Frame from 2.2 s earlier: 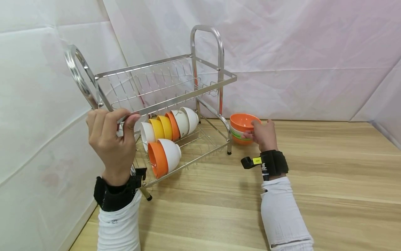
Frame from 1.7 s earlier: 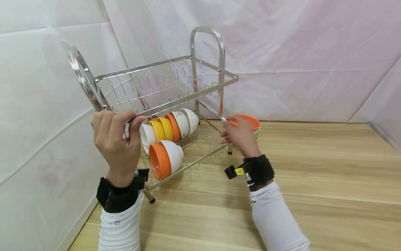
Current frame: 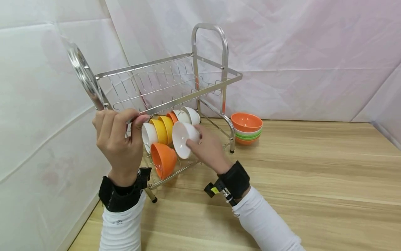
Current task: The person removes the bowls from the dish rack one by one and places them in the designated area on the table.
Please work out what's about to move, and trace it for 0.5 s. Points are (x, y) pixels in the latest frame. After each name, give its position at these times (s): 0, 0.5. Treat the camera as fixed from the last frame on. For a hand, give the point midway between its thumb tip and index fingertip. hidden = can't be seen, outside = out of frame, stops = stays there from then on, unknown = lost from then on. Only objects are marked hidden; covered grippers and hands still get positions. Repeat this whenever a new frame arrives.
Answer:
white plastic bowl: (185, 139) (222, 114)
right hand: (190, 133) (234, 119)

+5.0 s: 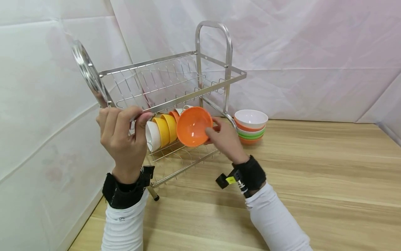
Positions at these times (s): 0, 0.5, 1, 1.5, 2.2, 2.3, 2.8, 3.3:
orange plastic bowl: (194, 127) (228, 116) (254, 113) (255, 107) (251, 114) stops
right hand: (205, 124) (241, 120) (265, 119) (266, 112) (263, 116) (264, 115) (264, 107) (203, 118)

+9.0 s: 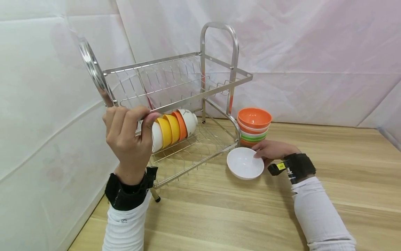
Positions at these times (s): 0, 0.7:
right hand: (252, 158) (237, 145)

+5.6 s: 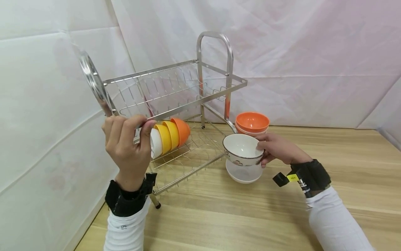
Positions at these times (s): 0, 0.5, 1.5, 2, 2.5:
patterned ceramic bowl with dark rim: (243, 150) (245, 159) (244, 165) stops
right hand: (254, 146) (255, 152) (252, 159) (251, 158) (226, 144)

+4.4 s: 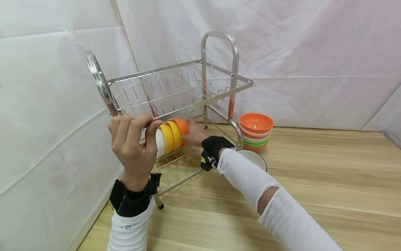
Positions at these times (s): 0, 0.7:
right hand: (184, 129) (192, 124)

